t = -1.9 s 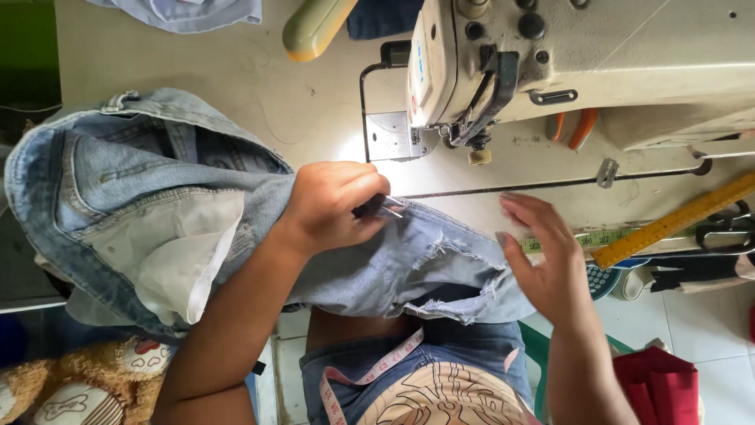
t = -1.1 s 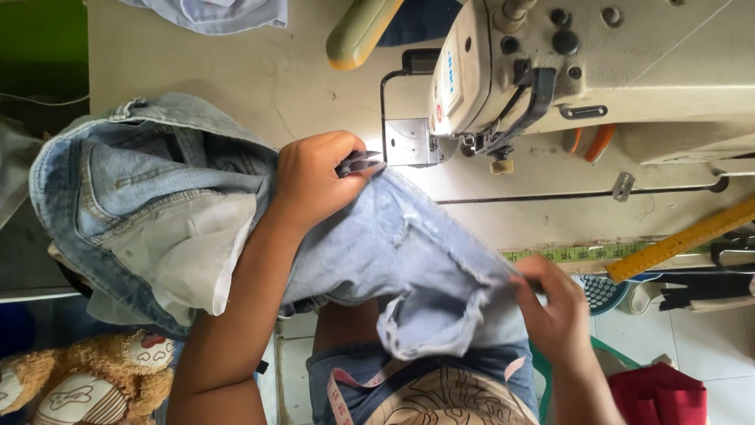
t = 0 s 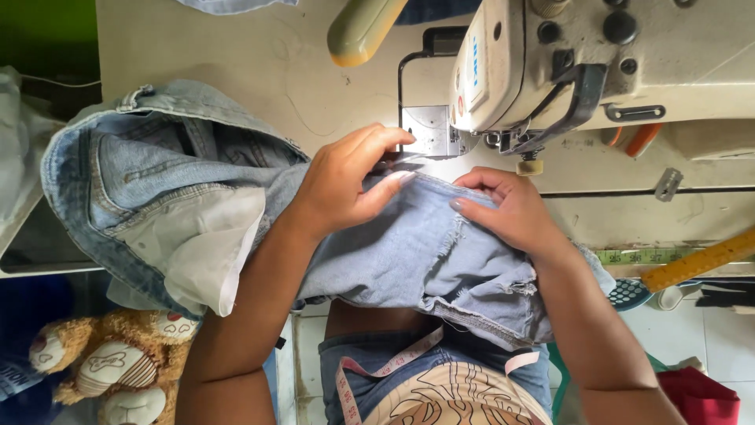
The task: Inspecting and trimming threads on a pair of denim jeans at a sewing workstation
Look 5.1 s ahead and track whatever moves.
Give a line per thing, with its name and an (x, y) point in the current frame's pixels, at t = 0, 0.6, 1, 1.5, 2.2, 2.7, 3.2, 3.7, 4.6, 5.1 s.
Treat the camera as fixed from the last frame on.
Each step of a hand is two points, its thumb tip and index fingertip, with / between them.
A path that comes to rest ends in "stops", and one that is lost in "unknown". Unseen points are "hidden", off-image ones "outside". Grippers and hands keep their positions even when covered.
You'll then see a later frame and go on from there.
small black thread snips: (386, 165) (379, 158) (389, 189) (404, 197) (435, 194) (434, 202) (436, 200) (447, 193) (450, 201) (436, 198)
left hand: (409, 177)/(412, 142) (396, 158)/(394, 141) (408, 192)/(396, 181) (423, 200)/(409, 189) (432, 193)/(414, 201) (440, 200)/(420, 201) (440, 199)/(419, 200) (442, 193)/(427, 199) (448, 203)/(431, 203) (447, 196)/(427, 195)

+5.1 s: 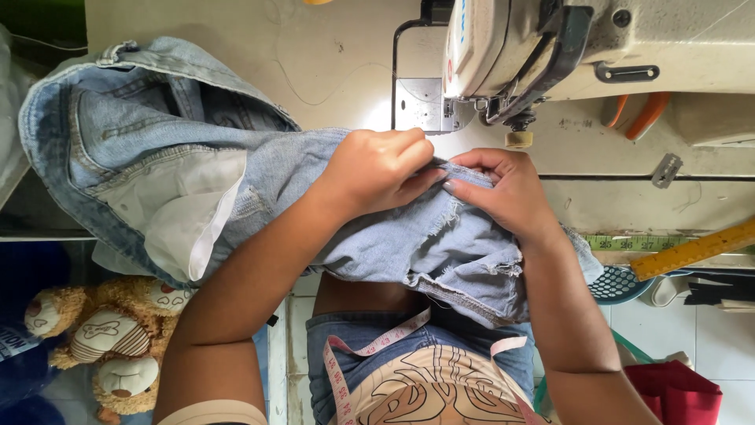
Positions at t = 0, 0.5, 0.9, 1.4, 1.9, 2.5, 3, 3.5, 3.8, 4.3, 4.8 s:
light blue ripped denim jeans: (269, 184) (269, 184) (269, 184) (269, 186) (271, 186) (272, 186) (272, 188) (272, 188) (257, 196) (248, 203) (250, 202)
small black thread snips: (426, 168) (427, 175) (436, 173) (436, 175) (442, 175) (447, 174) (446, 175) (420, 168) (376, 176) (406, 185) (416, 183)
left hand: (437, 165)/(417, 163) (435, 175)/(419, 168) (437, 173)/(419, 171) (435, 171)/(423, 172) (440, 176)/(426, 175) (442, 171)/(427, 175) (443, 174)/(432, 175) (439, 175)/(428, 151) (396, 185)/(378, 166) (418, 186)/(406, 174) (433, 186)/(419, 175)
right hand: (444, 184)/(445, 167) (450, 179)/(449, 167) (450, 180)/(449, 168) (450, 184)/(448, 172) (447, 181)/(450, 172) (446, 181)/(448, 173) (445, 179)/(447, 171) (447, 188)/(447, 172) (440, 195)/(439, 181) stops

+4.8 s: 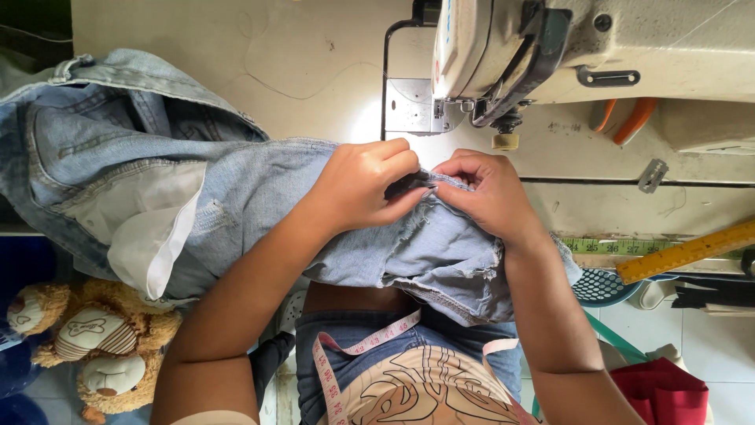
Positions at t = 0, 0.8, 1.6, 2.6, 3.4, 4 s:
light blue ripped denim jeans: (236, 201) (234, 201) (234, 202) (216, 210) stops
small black thread snips: (405, 184) (434, 182) hidden (394, 175) (395, 188) (422, 184)
left hand: (422, 188)/(407, 176) (429, 176)/(421, 179) (431, 178)/(426, 181) (407, 191)/(406, 158) (407, 186)/(391, 181) (422, 189)/(408, 186)
right hand: (430, 187)/(429, 178) (430, 188)/(432, 181) (436, 189)/(437, 181) (442, 200)/(437, 190) stops

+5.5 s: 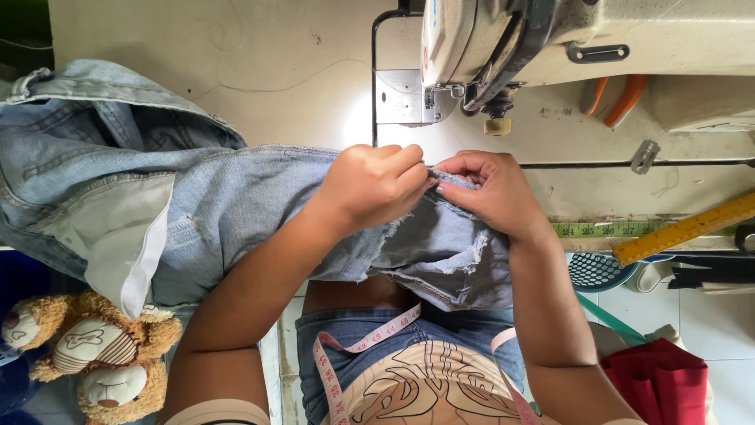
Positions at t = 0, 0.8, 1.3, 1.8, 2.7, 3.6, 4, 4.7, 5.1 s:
light blue ripped denim jeans: (209, 214) (210, 211) (210, 215) (210, 216) (212, 215) (177, 217) stops
small black thread snips: (429, 177) (421, 179) (416, 181) (426, 185) (429, 188) (388, 178) (393, 181) (405, 174) (406, 181)
left hand: (423, 171)/(410, 180) (433, 170)/(430, 171) (421, 186)/(420, 169) (430, 192)/(428, 170) (442, 192)/(439, 175) (394, 178)/(384, 171) (401, 180)/(395, 171) (407, 176)/(397, 173) (414, 182)/(407, 174)
right hand: (433, 188)/(431, 174) (437, 192)/(437, 172) (458, 195)/(453, 185) (459, 196)/(458, 185) (460, 196)/(457, 187) (436, 188)/(433, 177) stops

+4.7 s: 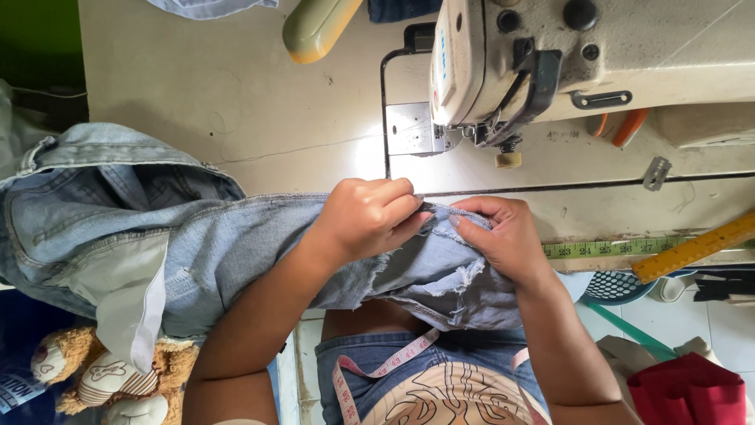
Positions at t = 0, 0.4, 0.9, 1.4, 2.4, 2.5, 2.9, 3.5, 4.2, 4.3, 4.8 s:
light blue ripped denim jeans: (206, 261) (206, 262) (208, 263) (208, 265) (217, 271) stops
small black thread snips: (421, 208) (422, 214) (429, 214) (423, 220) (430, 225) (431, 225) (440, 222) (451, 220) hidden hidden hidden
left hand: (423, 210)/(413, 207) (430, 216)/(423, 208) (433, 215)/(421, 208) (431, 226)/(423, 216) (435, 228)/(427, 220) (437, 227)/(429, 219) (441, 226)/(433, 218) (442, 218)/(427, 229) (452, 215)/(441, 229) (451, 217)/(440, 230) (455, 222)/(445, 232)

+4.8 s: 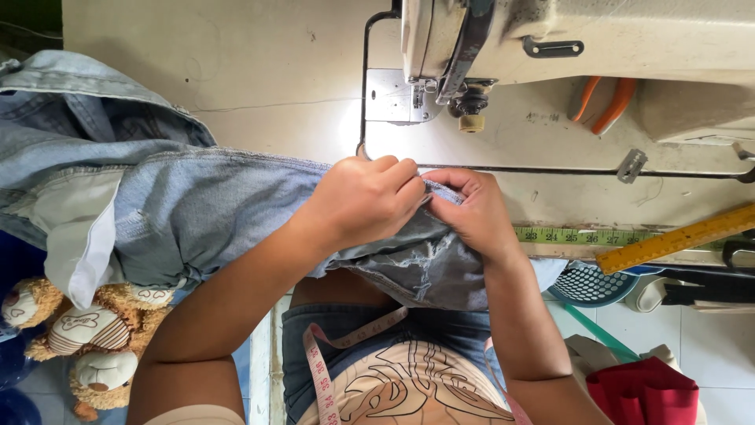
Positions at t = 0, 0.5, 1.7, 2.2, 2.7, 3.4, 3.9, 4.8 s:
small black thread snips: hidden hidden (401, 194) (403, 197) (418, 198) (441, 196) hidden hidden
left hand: (416, 185)/(405, 194) (417, 179)/(404, 190) (402, 198)/(402, 187) (403, 202)/(398, 196) (417, 203)/(411, 197) (432, 195)/(417, 200) (441, 201)/(423, 202) (441, 207)/(434, 193)
right hand: (420, 195)/(418, 177) (415, 194)/(416, 179) (431, 201)/(429, 191) (432, 202)/(430, 195) (436, 205)/(434, 197) (437, 206)/(434, 197) (436, 221)/(434, 199) (434, 216)/(449, 175)

